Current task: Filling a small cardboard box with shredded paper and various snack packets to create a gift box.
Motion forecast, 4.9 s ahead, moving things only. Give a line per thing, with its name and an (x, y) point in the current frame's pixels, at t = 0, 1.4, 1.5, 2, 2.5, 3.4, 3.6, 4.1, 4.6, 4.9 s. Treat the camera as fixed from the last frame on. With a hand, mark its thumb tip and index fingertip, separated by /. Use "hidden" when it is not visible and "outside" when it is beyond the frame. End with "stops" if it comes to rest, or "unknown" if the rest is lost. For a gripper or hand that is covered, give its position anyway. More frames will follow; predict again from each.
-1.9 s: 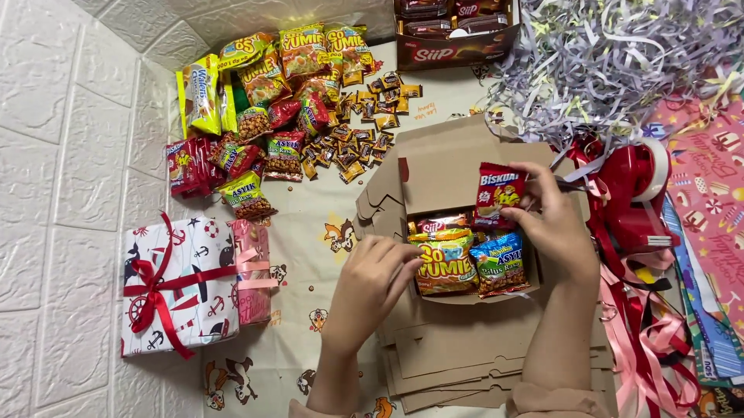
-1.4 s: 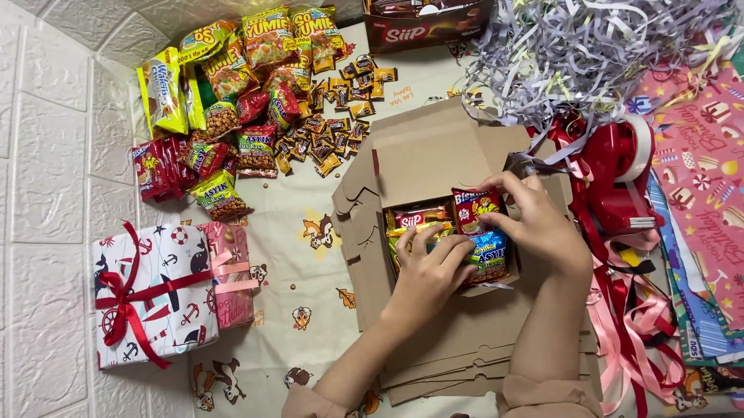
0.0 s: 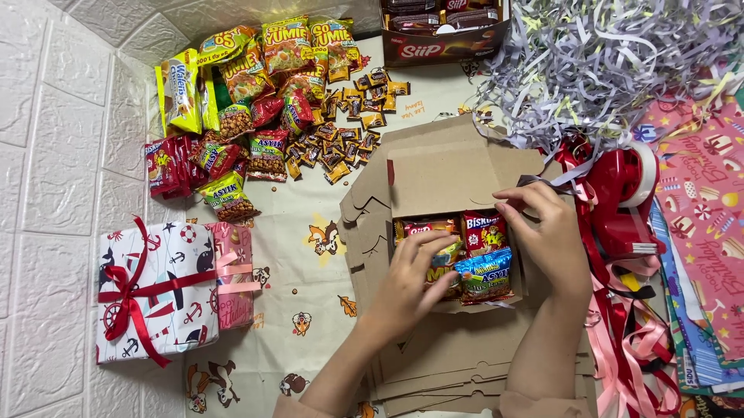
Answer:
handful of small gold-brown candies: (352, 146) (352, 146) (339, 134) (334, 112) (370, 234) (432, 272) (431, 277) (408, 266) (344, 249) (382, 251)
left hand: (453, 272)/(454, 238) (262, 252)/(265, 236) (259, 252)/(262, 237) (259, 256)/(261, 242) (336, 240)/(367, 223) (412, 268)/(445, 252) (408, 276)/(438, 255) (386, 257)/(417, 231) (328, 246)/(345, 214) (362, 246)/(382, 219)
right hand: (498, 206)/(495, 196) (334, 149)/(311, 136) (331, 151)/(315, 137) (323, 129)/(316, 119) (357, 246)/(311, 242) (477, 326)/(464, 283) (467, 316)/(457, 294) (441, 295)/(436, 265) (442, 296)/(441, 289) (444, 291)/(442, 282)

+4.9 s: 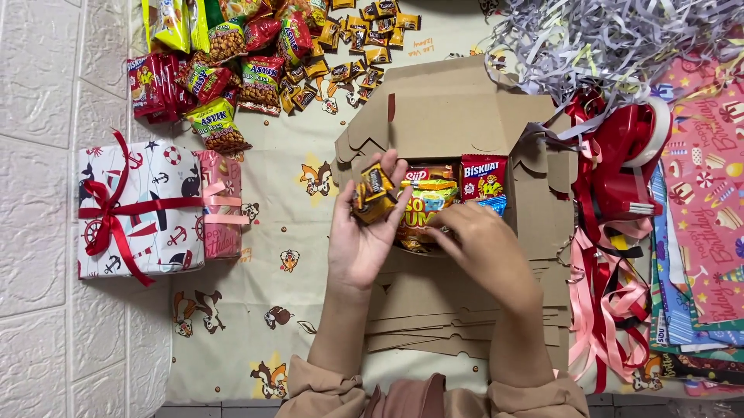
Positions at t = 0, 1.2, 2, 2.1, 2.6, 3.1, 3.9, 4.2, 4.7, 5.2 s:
handful of small gold-brown candies: (373, 194) (361, 199) (397, 222) (399, 225) (389, 224) (378, 220) (397, 229) (379, 229) stops
left hand: (352, 182)/(376, 157) (345, 186)/(363, 162) (382, 197)/(397, 186) (388, 200)/(406, 186) (375, 192)/(399, 166) (365, 191)/(382, 165) (390, 200)/(407, 181) (374, 199)/(381, 190) (373, 197)/(374, 195) (373, 198)/(375, 196)
right hand: (432, 235)/(431, 227) (449, 246)/(444, 220) (419, 219)/(422, 193) (420, 215)/(425, 191) (452, 203)/(455, 193) (449, 244)/(450, 235) (413, 246)/(413, 225) (453, 210)/(460, 202) (485, 175)/(468, 162) (467, 182)/(451, 160)

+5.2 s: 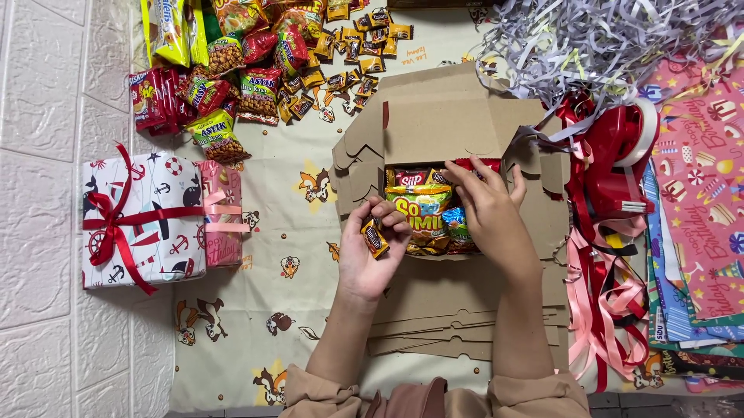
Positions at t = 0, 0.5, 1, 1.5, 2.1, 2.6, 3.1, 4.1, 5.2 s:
handful of small gold-brown candies: (374, 237) (383, 237) (395, 228) (470, 183) (468, 194) (467, 200) stops
left hand: (370, 204)/(372, 201) (376, 204)/(387, 188) (375, 200)/(417, 182) (374, 202)/(395, 180) (381, 213)/(388, 191) (357, 206)/(359, 185) (376, 199)/(357, 164) (399, 211)/(383, 165) (389, 205)/(364, 164)
right hand: (461, 186)/(445, 165) (405, 245)/(398, 215) (399, 240)/(392, 209) (470, 193)/(470, 168) (478, 191)/(469, 182) (481, 189)/(470, 174) (501, 179)/(499, 167) (509, 187)/(485, 169) (514, 184)/(505, 159)

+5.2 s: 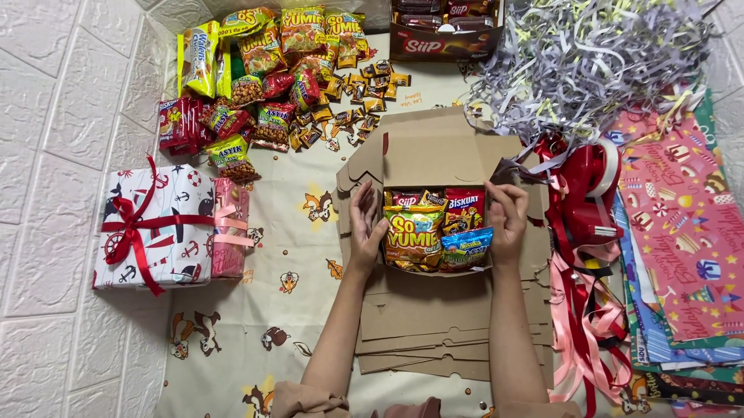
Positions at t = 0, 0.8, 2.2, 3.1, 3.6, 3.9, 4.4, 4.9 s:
left hand: (387, 220)/(366, 184) (370, 221)/(377, 221) (366, 217)/(358, 212) (367, 216)/(369, 206) (367, 237)/(375, 199) (413, 272)/(381, 215) (413, 248)/(389, 208) (445, 296)/(427, 275)
right hand: (497, 206)/(489, 185) (386, 151)/(373, 148) (368, 227)/(360, 199) (367, 268)/(366, 238) (507, 255)/(510, 225) (499, 249)/(497, 218) (519, 224)/(515, 220) (509, 238)/(508, 225)

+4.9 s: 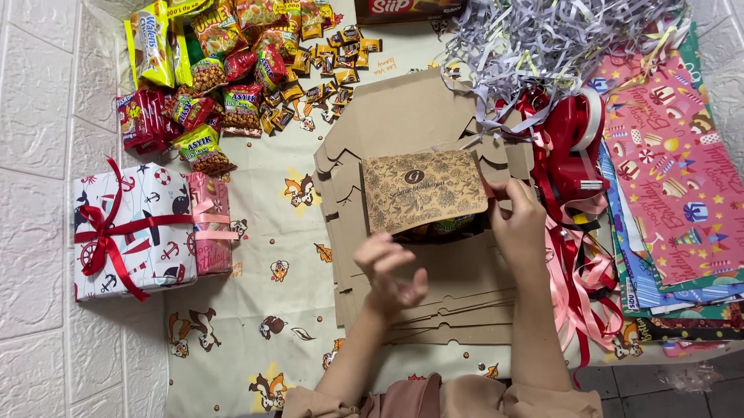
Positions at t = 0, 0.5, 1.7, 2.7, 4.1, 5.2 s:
left hand: (433, 268)/(413, 250) (483, 261)/(475, 226) (447, 274)/(455, 259) (392, 245)/(381, 206) (404, 251)/(393, 221) (406, 246)/(395, 223)
right hand: (494, 202)/(491, 189) (499, 197)/(492, 184) (461, 221)/(455, 198) (464, 227)/(458, 217) (451, 251)/(451, 220) (443, 230)/(439, 208)

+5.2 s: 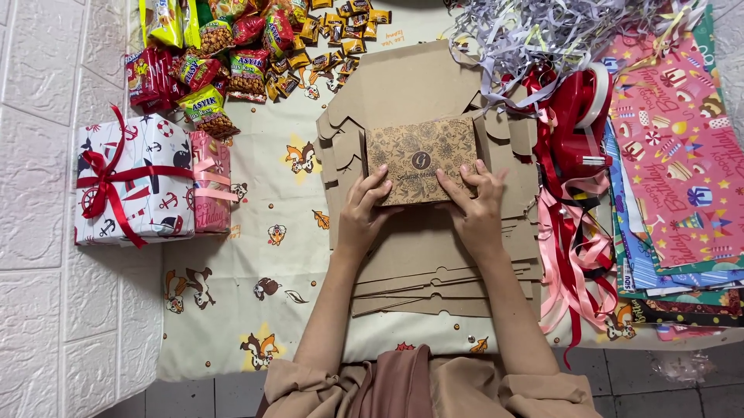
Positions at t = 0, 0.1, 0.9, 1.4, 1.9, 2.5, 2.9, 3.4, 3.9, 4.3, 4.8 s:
piece of clear tape: hidden hidden hidden hidden hidden hidden hidden (589, 172) (590, 173) (622, 156) (442, 203)
right hand: (441, 200)/(438, 174) (442, 201)/(440, 177) (456, 193)/(448, 172) (463, 191)/(449, 174) (458, 194)/(450, 176) (599, 137)/(605, 132) (600, 136)/(593, 145) (590, 169)/(595, 180) (593, 173)/(592, 181) (626, 162)/(630, 155) (442, 211)/(442, 203)

